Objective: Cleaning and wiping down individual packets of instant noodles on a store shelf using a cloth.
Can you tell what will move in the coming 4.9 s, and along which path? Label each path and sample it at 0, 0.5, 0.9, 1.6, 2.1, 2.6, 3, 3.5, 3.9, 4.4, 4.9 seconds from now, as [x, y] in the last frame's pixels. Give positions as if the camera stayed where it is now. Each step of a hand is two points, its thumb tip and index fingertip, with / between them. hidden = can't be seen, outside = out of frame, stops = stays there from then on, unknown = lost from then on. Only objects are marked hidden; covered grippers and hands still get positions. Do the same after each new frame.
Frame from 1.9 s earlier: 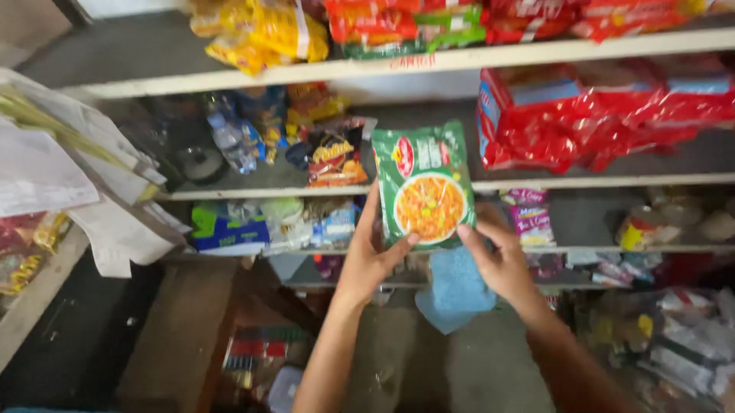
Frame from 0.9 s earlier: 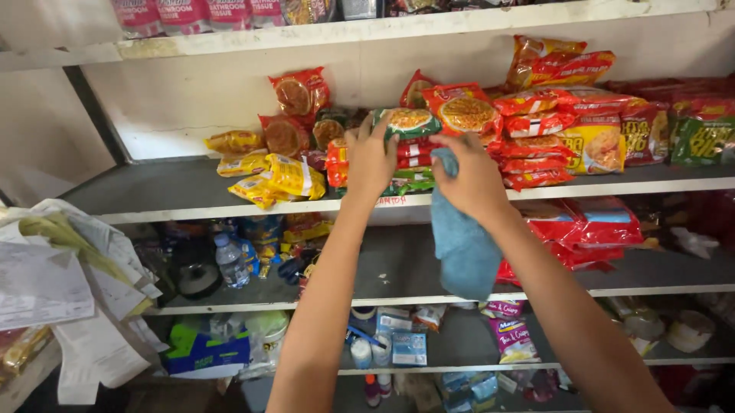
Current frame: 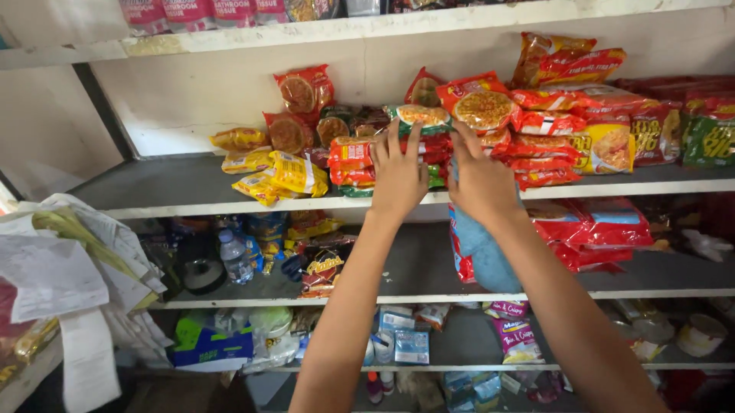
blue cloth: [487, 247] [492, 253] [483, 272] [476, 316] [375, 305] [323, 279] [312, 273] [299, 267] [290, 283] [311, 339] [396, 381]
yellow noodle packet: [297, 173] [297, 173] [297, 173] [297, 173] [297, 173] [297, 173] [290, 166] [286, 171] [284, 181] [303, 241] [373, 287]
left hand: [420, 167]/[415, 120] [423, 176]/[408, 122] [430, 225]/[414, 173] [425, 246]/[405, 201] [344, 241]/[338, 196] [276, 208]/[279, 164] [267, 187]/[274, 170] [260, 189]/[256, 175] [249, 190]/[245, 177] [271, 271]/[258, 264] [354, 306]/[344, 295]
right hand: [454, 175]/[459, 134] [455, 182]/[459, 133] [451, 202]/[450, 164] [429, 247]/[426, 197] [351, 244]/[347, 195] [299, 227]/[287, 185] [290, 217]/[292, 183] [289, 213]/[282, 192] [292, 210]/[315, 186] [304, 273]/[332, 235] [385, 311]/[401, 283]

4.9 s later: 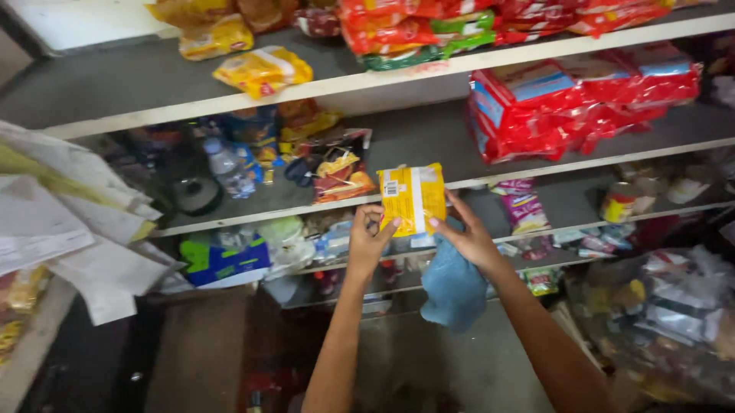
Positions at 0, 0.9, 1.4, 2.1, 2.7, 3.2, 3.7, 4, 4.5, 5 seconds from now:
blue cloth: [454, 287] [490, 234] [512, 254] [513, 247] [492, 257] [394, 225] [358, 193] [355, 188] [372, 229] [413, 288]
yellow noodle packet: [412, 198] [454, 169] stops
yellow noodle packet: [263, 71] [263, 71] [263, 71] [263, 71] [263, 71] [263, 71] [308, 67] [321, 73] [339, 129] [378, 193]
left hand: [397, 222]/[383, 211] [445, 203]/[429, 178] [461, 221]/[458, 183] [479, 214]/[468, 180] [451, 220]/[443, 182] [359, 164]/[353, 116] [301, 99]/[296, 69] [282, 89]/[286, 75] [315, 161]/[309, 159] [367, 220]/[360, 220]
right hand: [433, 223]/[444, 190] [473, 189]/[482, 165] [479, 211]/[477, 182] [485, 203]/[487, 172] [455, 212]/[452, 181] [362, 168]/[361, 121] [331, 125]/[343, 57] [326, 117]/[344, 49] [363, 166]/[357, 119] [389, 233]/[398, 186]

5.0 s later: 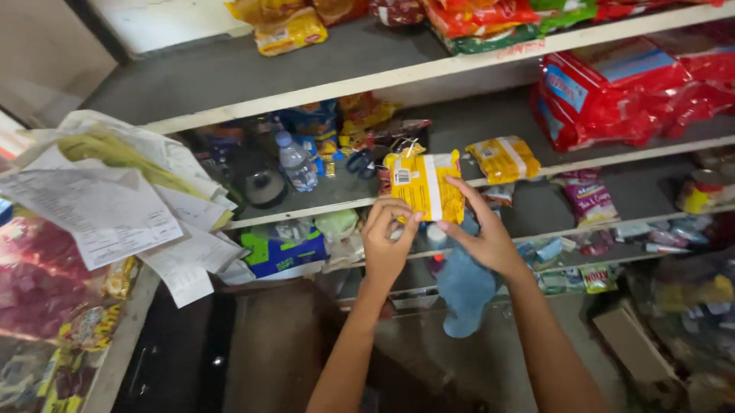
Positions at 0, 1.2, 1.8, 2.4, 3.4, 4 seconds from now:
blue cloth: [466, 285] [575, 223] [565, 223] [593, 217] [438, 171] [423, 144]
yellow noodle packet: [425, 187] [526, 149] [517, 148] [511, 149] stops
left hand: [417, 215]/[410, 215] [532, 164]/[508, 148] [522, 165]/[504, 144] [548, 182]/[530, 147] [389, 98]/[394, 48] [383, 73]/[401, 44]
right hand: [440, 228]/[449, 180] [544, 169]/[553, 140] [540, 165]/[543, 139] [563, 167]/[591, 127] [398, 98]/[407, 47] [392, 73]/[405, 49]

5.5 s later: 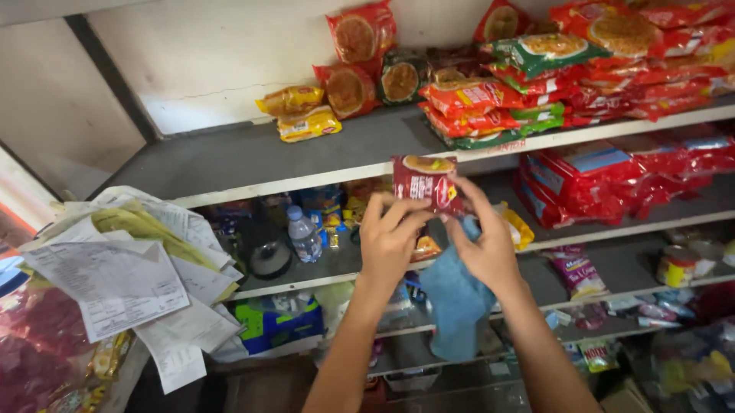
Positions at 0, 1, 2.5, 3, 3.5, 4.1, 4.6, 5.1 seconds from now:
blue cloth: [457, 298] [559, 308] [573, 286] [589, 271] [532, 271] [447, 228] [437, 228] [432, 275]
maroon noodle packet: [428, 185] [500, 220] [488, 214] [480, 213] stops
left hand: [419, 225]/[429, 211] [513, 262]/[530, 242] [540, 240]/[518, 204] [540, 235]/[534, 207] [539, 260]/[515, 230] [435, 226]/[429, 213] [440, 252]/[440, 225] [481, 249]/[476, 212]
right hand: [447, 220]/[456, 176] [531, 244]/[537, 209] [540, 233]/[537, 197] [568, 215]/[574, 187] [531, 214]/[536, 201] [452, 266]/[444, 230] [446, 253]/[437, 227] [488, 250]/[476, 213]

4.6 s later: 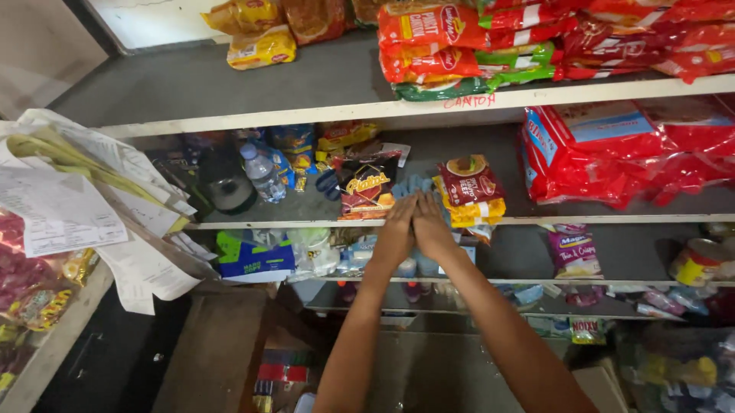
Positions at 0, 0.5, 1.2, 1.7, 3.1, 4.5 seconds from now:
blue cloth: [417, 195] [398, 232] stops
pair of yellow noodle packets: [253, 32] [253, 32] [253, 32] [253, 32] [252, 69] [305, 90]
left hand: [408, 225]/[413, 196] [439, 239]/[440, 197] [369, 211]/[357, 151] [270, 103]/[275, 67] [245, 104]/[268, 86] [247, 130]/[208, 74]
right hand: [419, 225]/[415, 195] [447, 241]/[439, 198] [373, 223]/[354, 153] [295, 113]/[283, 85] [276, 98]/[264, 70] [272, 133]/[297, 75]

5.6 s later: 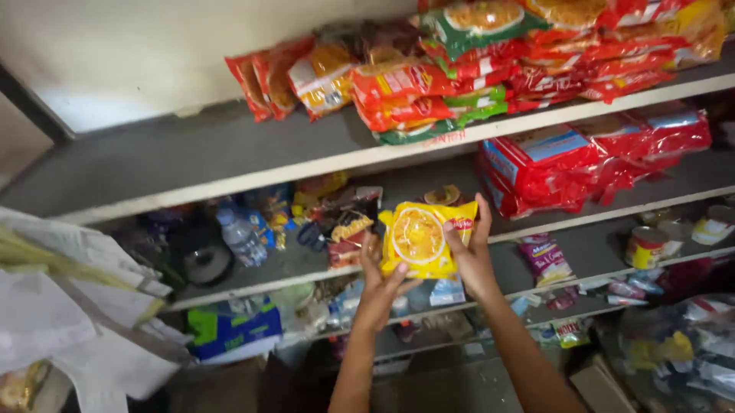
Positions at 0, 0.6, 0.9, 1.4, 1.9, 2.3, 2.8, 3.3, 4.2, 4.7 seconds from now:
maroon noodle packet: [442, 196] [434, 201] [430, 203] [425, 206] [410, 208] [398, 206] [410, 195] [407, 201] stops
pair of yellow noodle packets: [425, 239] [475, 188] [476, 188] [467, 194] [450, 194] [443, 193] [479, 185] [466, 208] [465, 200] [466, 199]
left hand: [403, 265]/[368, 234] [439, 187]/[419, 176] [456, 205]/[429, 190] [439, 217]/[416, 203] [428, 221]/[401, 208] [421, 219]/[386, 201] [452, 214]/[445, 194] [456, 229]/[445, 203] [462, 235]/[464, 213] [472, 241]/[467, 213]
right hand: [448, 225]/[478, 197] [492, 183]/[500, 170] [493, 192]/[495, 181] [489, 191]/[479, 188] [471, 189]/[454, 192] [460, 191]/[452, 187] [493, 187]/[497, 175] [479, 212]/[484, 199] [484, 223]/[490, 204] [481, 234]/[492, 204]

